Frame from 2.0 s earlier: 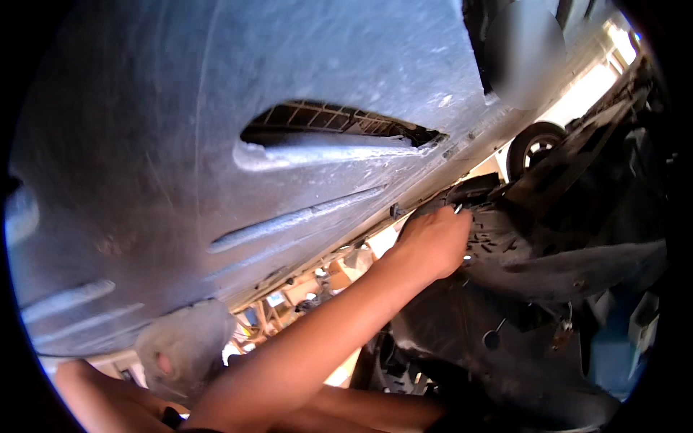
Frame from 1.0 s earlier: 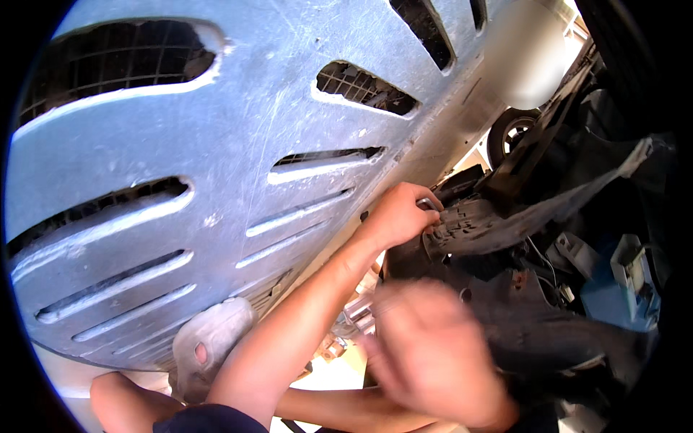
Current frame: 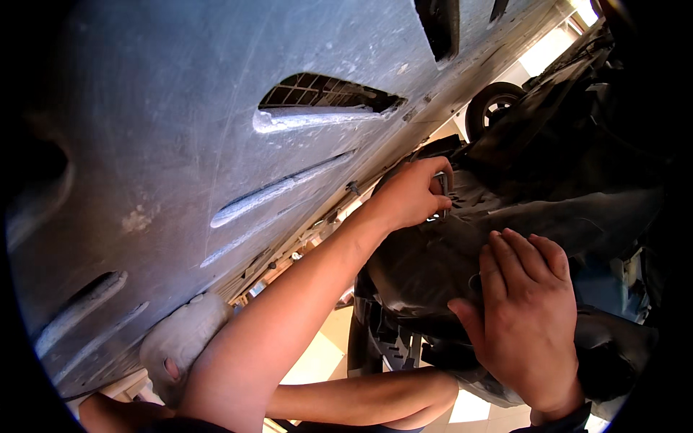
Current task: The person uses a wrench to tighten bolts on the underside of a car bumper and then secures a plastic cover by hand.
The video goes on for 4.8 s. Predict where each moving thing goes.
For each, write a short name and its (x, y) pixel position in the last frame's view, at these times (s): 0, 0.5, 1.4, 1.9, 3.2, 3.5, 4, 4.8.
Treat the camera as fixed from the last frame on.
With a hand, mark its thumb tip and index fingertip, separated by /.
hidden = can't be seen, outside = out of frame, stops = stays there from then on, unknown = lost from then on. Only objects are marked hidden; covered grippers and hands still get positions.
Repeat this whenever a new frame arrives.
black plastic underbody cover: (547, 225) (554, 223) (562, 217) hidden (568, 222) (571, 218) (569, 215) (553, 225)
left hand: (446, 204)/(445, 189) (441, 200)/(438, 190) (449, 201)/(449, 182) (442, 197)/(443, 184) (458, 212)/(441, 205) (442, 211)/(433, 206) (360, 249)/(359, 246) (352, 266)/(351, 250)

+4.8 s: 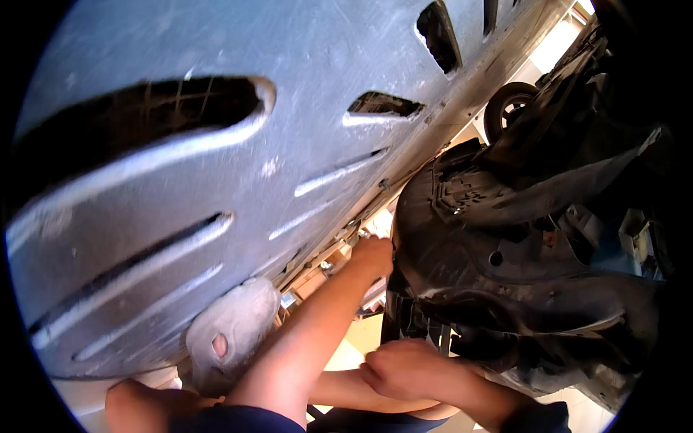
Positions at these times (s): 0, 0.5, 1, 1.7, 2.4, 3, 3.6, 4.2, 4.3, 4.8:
small metal wrench: hidden hidden hidden hidden (337, 382) (363, 336) (420, 230) (449, 177) stops
left hand: (387, 259)/(385, 244) (382, 250)/(381, 231) (356, 336)/(356, 315) unknown
right hand: (377, 360)/(386, 361) (314, 212)/(318, 210) (342, 219)/(338, 221) (350, 292)/(350, 285) (356, 365)/(352, 354) (366, 351)/(352, 345) (404, 267)/(395, 246) (265, 409)/(257, 408) (266, 410)/(259, 409) (278, 412)/(271, 411)

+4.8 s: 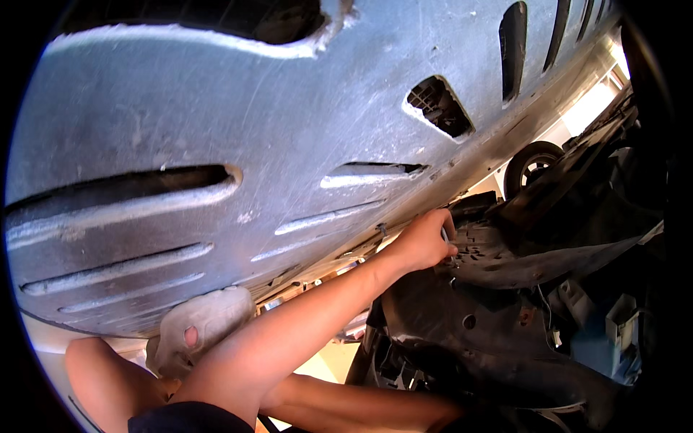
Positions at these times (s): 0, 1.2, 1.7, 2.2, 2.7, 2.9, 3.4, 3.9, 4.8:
small metal wrench: (446, 236) (457, 239) (452, 236) (453, 245) (455, 255) (455, 258) (462, 250) (469, 243) (468, 241)
left hand: (451, 247)/(446, 237) (459, 243)/(458, 237) (459, 244)/(460, 242) (458, 245)/(457, 248) (461, 250)/(464, 251) (464, 243)/(462, 251) (461, 247)/(456, 247) (473, 252)/(469, 252) (467, 258)/(461, 254)
right hand: (221, 405)/(215, 401) (230, 406)/(225, 401) (232, 400)/(229, 394) (419, 264)/(430, 262) (462, 240)/(463, 237) (453, 236)/(456, 238) (456, 230)/(458, 229) (479, 238)/(481, 235) (469, 230)/(470, 225)

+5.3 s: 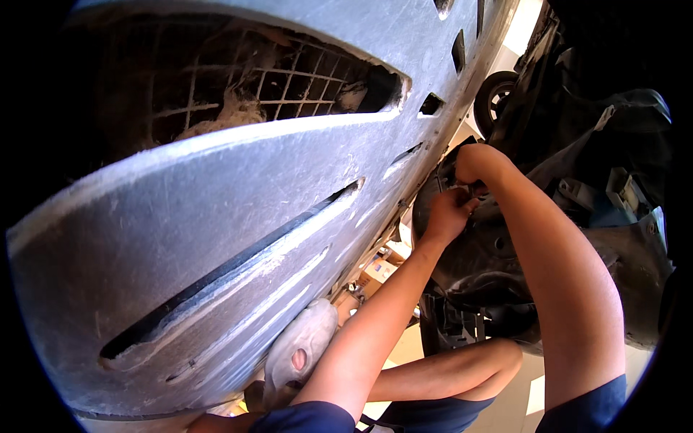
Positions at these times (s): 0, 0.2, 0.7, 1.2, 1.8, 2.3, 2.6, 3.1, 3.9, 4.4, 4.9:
right hand: (465, 182)/(466, 187) (467, 182)/(468, 181) (460, 176)/(459, 170) (458, 190)/(457, 185) (462, 185)/(464, 178) (472, 187)/(473, 186) (466, 187)/(468, 181) (464, 191)/(464, 181) (468, 188)/(467, 177) (461, 190)/(463, 180) (470, 188)/(470, 183)

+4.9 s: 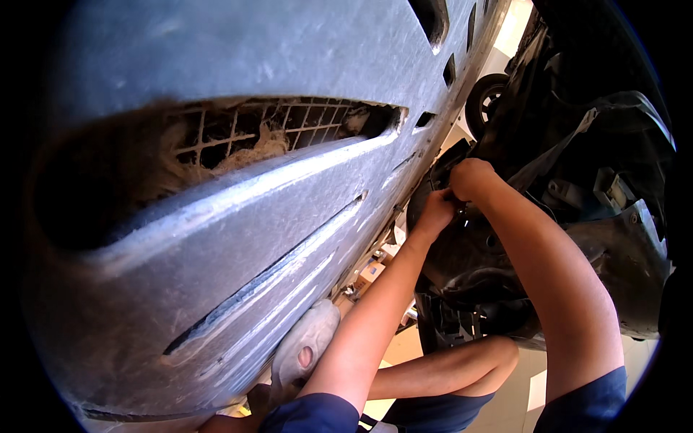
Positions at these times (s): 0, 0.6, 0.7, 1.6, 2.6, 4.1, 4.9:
right hand: (462, 191)/(461, 186) (460, 193)/(459, 184) (459, 189)/(460, 181) (447, 186)/(453, 186) (459, 180)/(460, 173) (450, 188)/(452, 190) (461, 188)/(463, 185)

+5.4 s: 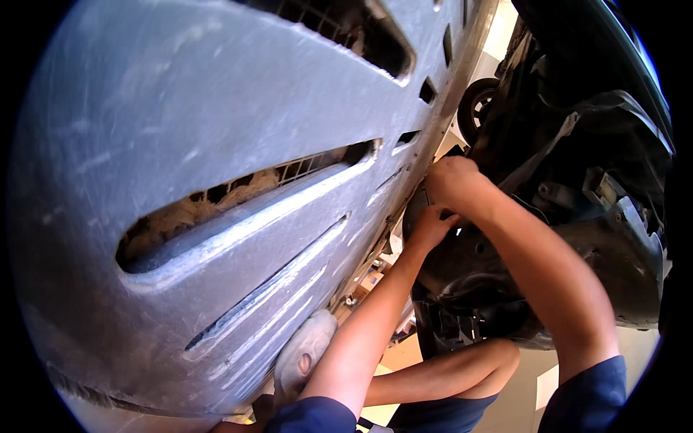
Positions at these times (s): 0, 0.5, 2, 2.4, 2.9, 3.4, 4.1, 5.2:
small metal wrench: hidden (349, 301) (345, 294) (347, 292) (348, 294) (347, 299) (441, 282) hidden
left hand: (454, 206)/(454, 204) (455, 221)/(449, 221) (456, 217)/(446, 222) (458, 218)/(451, 221) (461, 217)/(453, 224) (461, 231)/(452, 230) (467, 233)/(455, 231) (448, 212)/(450, 205)
right hand: (439, 197)/(435, 188) (364, 271)/(375, 272) (344, 286)/(350, 274) (349, 287)/(352, 274) (349, 289)/(355, 275) (354, 288)/(360, 275) (439, 277)/(428, 283) unknown

